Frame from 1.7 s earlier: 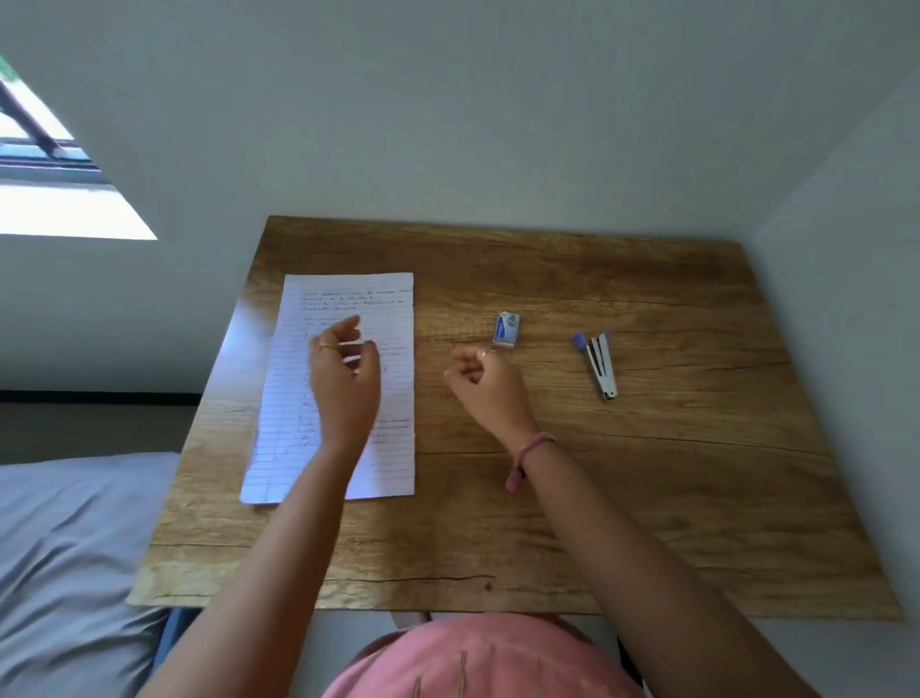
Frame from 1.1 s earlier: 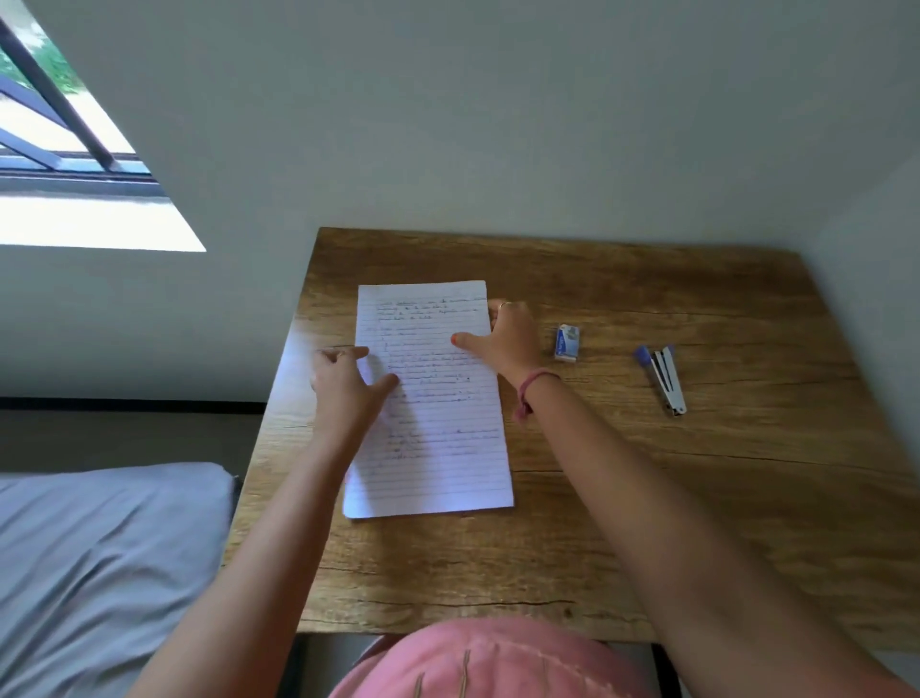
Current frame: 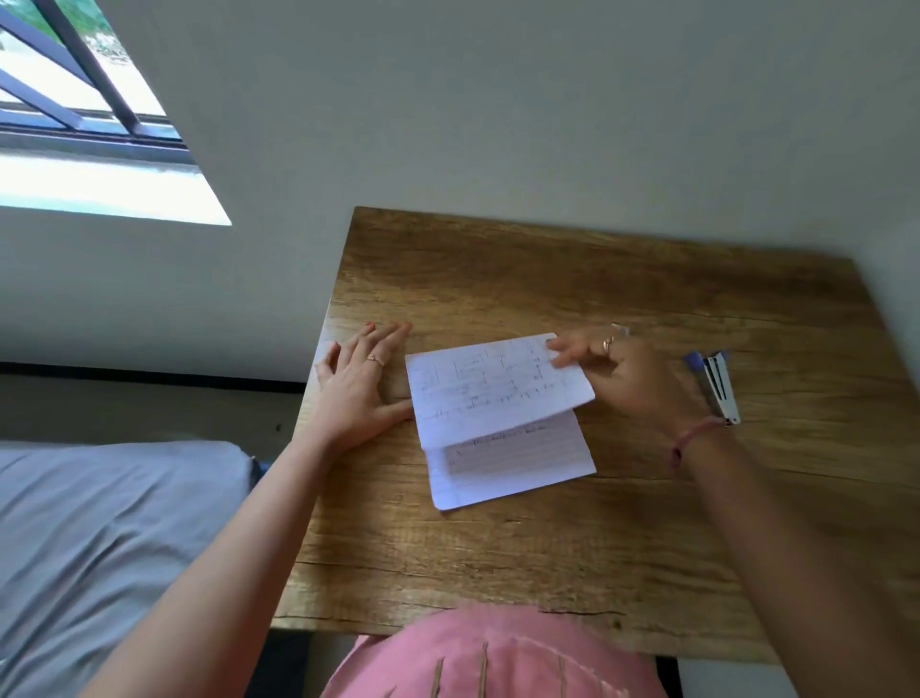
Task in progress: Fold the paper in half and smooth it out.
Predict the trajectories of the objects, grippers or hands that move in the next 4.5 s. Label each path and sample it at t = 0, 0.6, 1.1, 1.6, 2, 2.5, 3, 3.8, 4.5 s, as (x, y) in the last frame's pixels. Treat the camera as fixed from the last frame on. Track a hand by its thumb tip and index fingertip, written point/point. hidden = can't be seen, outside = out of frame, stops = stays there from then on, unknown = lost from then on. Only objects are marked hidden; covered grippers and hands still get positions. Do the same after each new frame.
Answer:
left hand: (424, 399)/(405, 321) (420, 396)/(429, 361) (421, 394)/(428, 363) (424, 394)/(426, 358) (484, 409)/(505, 376) (540, 435)/(502, 368) (544, 437)/(501, 371) (531, 435)/(469, 358) (524, 442)/(404, 362)
right hand: (566, 375)/(554, 365) (586, 441)/(561, 412) (567, 470)/(562, 406) (568, 467)/(563, 405) (568, 466)/(563, 405) (568, 468)/(563, 408) (567, 468)/(563, 409) (491, 383)/(486, 351) (539, 382)/(545, 342)

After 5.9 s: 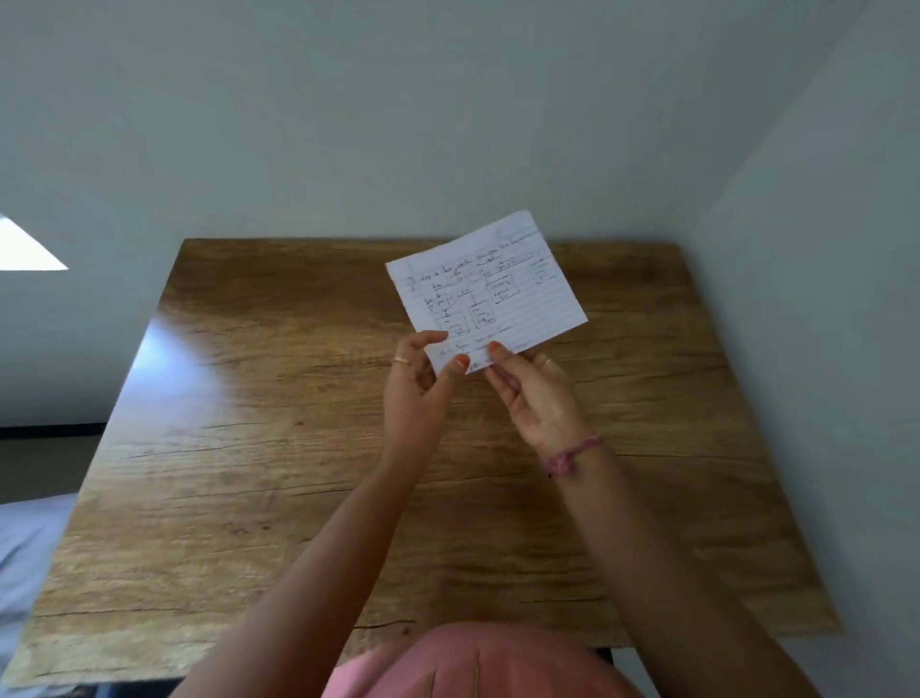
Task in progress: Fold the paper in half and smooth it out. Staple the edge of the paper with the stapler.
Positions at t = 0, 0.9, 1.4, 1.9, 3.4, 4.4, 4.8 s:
lined paper with handwriting: (487, 292) (456, 262) (499, 262) (534, 262) (591, 291) (553, 301) (561, 290)
small silver and blue stapler: hidden (526, 374) (590, 396) (552, 388) (555, 380) (554, 383) (563, 379)
left hand: (462, 362)/(444, 336) (447, 338)/(429, 291) (490, 333)/(467, 287) (502, 320)/(495, 276) (572, 366)/(531, 323) (505, 317)/(526, 310) (495, 311)/(517, 309)
right hand: (489, 349)/(496, 334) (509, 379)/(528, 365) (549, 376)/(538, 359) (565, 348)/(533, 347) (551, 350)/(536, 339) (554, 351)/(536, 341) (561, 348)/(546, 342)

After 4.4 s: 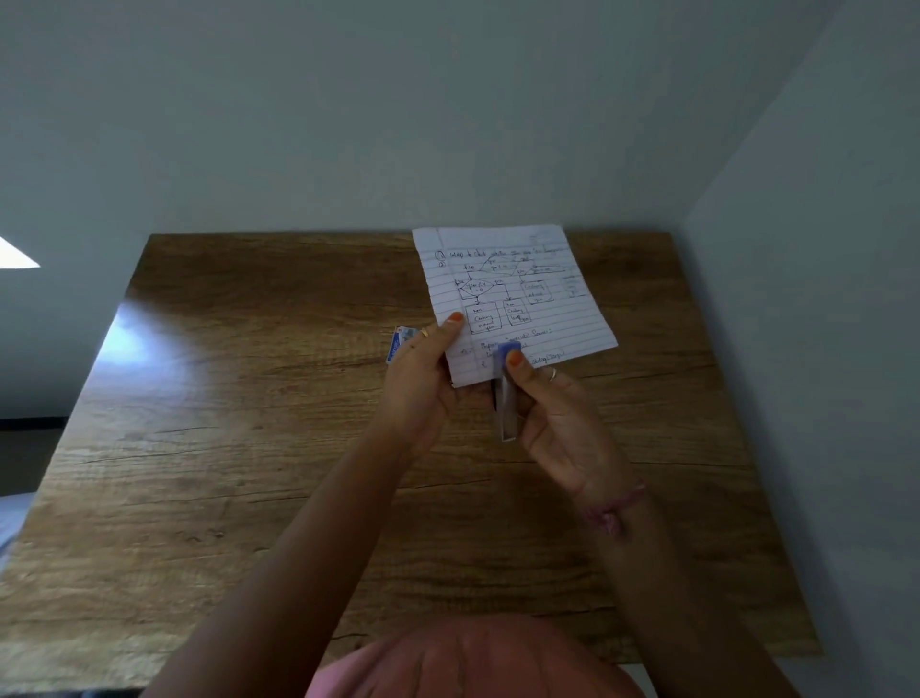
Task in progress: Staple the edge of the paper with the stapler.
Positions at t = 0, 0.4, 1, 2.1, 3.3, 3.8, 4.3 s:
lined paper with handwriting: (512, 301) (518, 290) (519, 288) (505, 313) (421, 389) (427, 419) (444, 487)
small silver and blue stapler: (506, 391) (513, 388) (508, 386) (490, 388) (519, 367) stops
left hand: (459, 319)/(484, 310) (447, 312)/(472, 311) (492, 349)/(497, 331) (462, 359)/(474, 343) (356, 340)/(378, 343) (363, 431)/(370, 418) (351, 455)/(359, 451)
right hand: (507, 357)/(491, 345) (514, 354)/(498, 347) (508, 350)/(489, 339) (485, 360)/(476, 341) (461, 369)/(448, 379) (461, 430)/(461, 407) (482, 450)/(466, 446)

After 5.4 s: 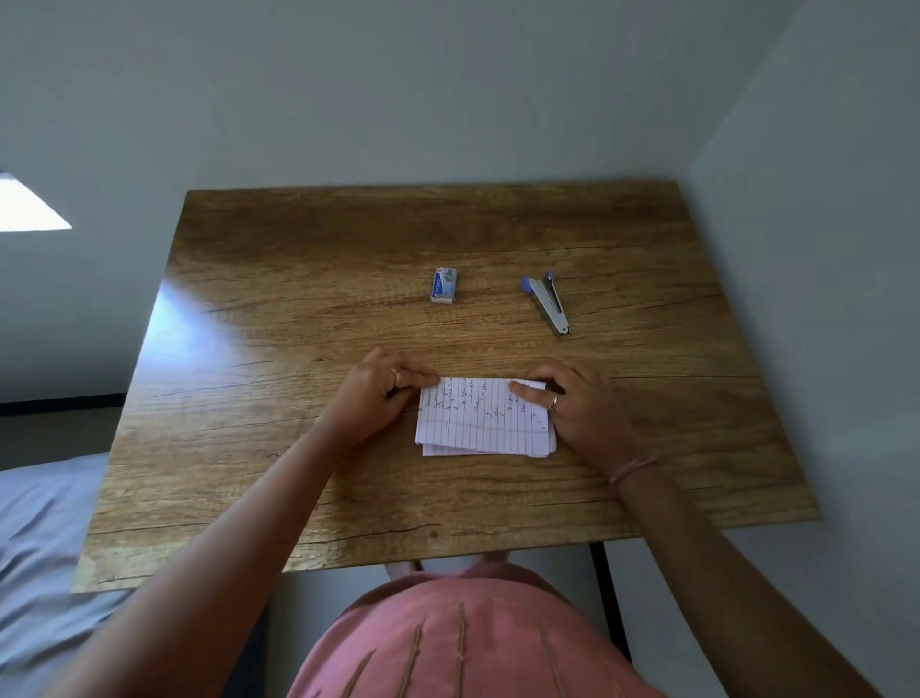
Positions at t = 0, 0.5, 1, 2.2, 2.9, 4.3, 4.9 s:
lined paper with handwriting: (486, 416) (488, 416) (489, 417) (487, 415) (487, 416) (483, 410) (485, 366)
left hand: (411, 388)/(433, 378) (412, 391)/(435, 387) (430, 388)/(434, 386) (444, 422)/(466, 370) (458, 428)/(464, 374) (444, 386)/(440, 371) (466, 307)/(468, 308)
right hand: (534, 411)/(517, 380) (542, 399)/(517, 382) (549, 397)/(520, 380) (530, 414)/(539, 381) (440, 423)/(459, 370) (503, 400)/(508, 355) (493, 333)/(496, 348)

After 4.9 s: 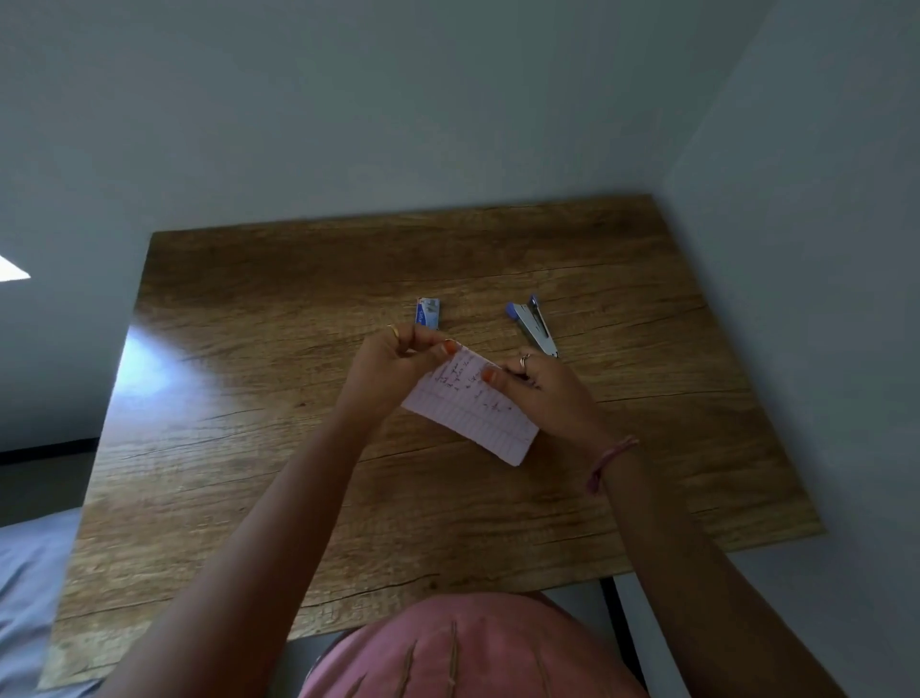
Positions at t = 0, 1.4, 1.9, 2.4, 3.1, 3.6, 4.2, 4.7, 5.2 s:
lined paper with handwriting: (474, 404) (465, 259) (483, 259) (506, 274) (506, 269) (510, 268) (497, 274) (489, 275) (484, 277)
small silver and blue stapler: (533, 327) (525, 339) (506, 352) (499, 350) (490, 344) (489, 345) (503, 335) (495, 337) (488, 336)
left hand: (450, 344)/(452, 345) (427, 306)/(440, 278) (454, 306)/(458, 273) (462, 307)/(478, 284) (501, 319)/(492, 307) (493, 318)/(492, 306) (438, 293)/(458, 286) (482, 309)/(480, 297) (495, 313)/(488, 303)
right hand: (480, 369)/(484, 385) (520, 327)/(497, 327) (516, 317)/(479, 322) (498, 324)/(476, 319) (484, 321)/(466, 317) (476, 321)/(460, 314) (500, 311)/(486, 303) (489, 312)/(471, 307) (482, 315)/(468, 308)

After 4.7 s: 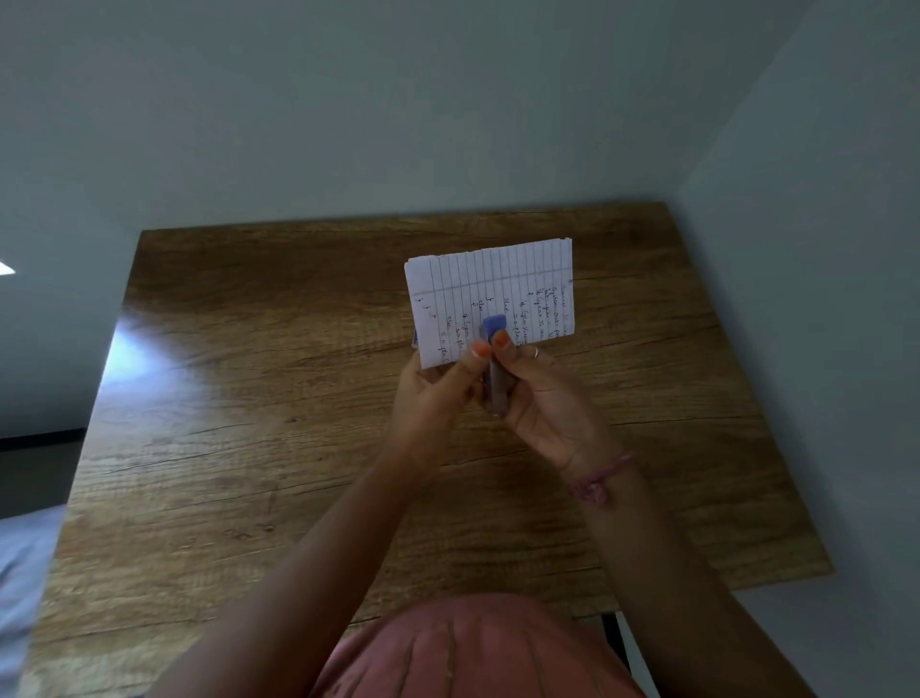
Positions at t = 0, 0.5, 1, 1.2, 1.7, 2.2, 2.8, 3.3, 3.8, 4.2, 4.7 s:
lined paper with handwriting: (492, 299) (486, 299) (489, 309) (490, 310) (464, 325) (423, 321) (352, 354) stops
small silver and blue stapler: (496, 366) (489, 364) (487, 371) (490, 375) (494, 383) (536, 379) (527, 381) (524, 381) (486, 352) (471, 326) (471, 327)
left hand: (483, 339)/(482, 320) (497, 341)/(490, 326) (493, 347)/(490, 329) (479, 345)/(485, 329) (400, 331)/(405, 327) (368, 350)/(365, 346) (337, 393)/(311, 390) (343, 403)/(311, 386) (352, 404)/(312, 371) (350, 402)/(310, 369) (344, 394)/(304, 368)
right hand: (490, 339)/(472, 331) (483, 341)/(468, 333) (479, 347)/(467, 345) (483, 345)/(470, 341) (483, 366)/(474, 358) (521, 365)/(535, 348) (509, 374)/(534, 357) (507, 374)/(536, 356) (470, 343)/(495, 334) (450, 318)/(482, 306) (448, 339)/(488, 313)

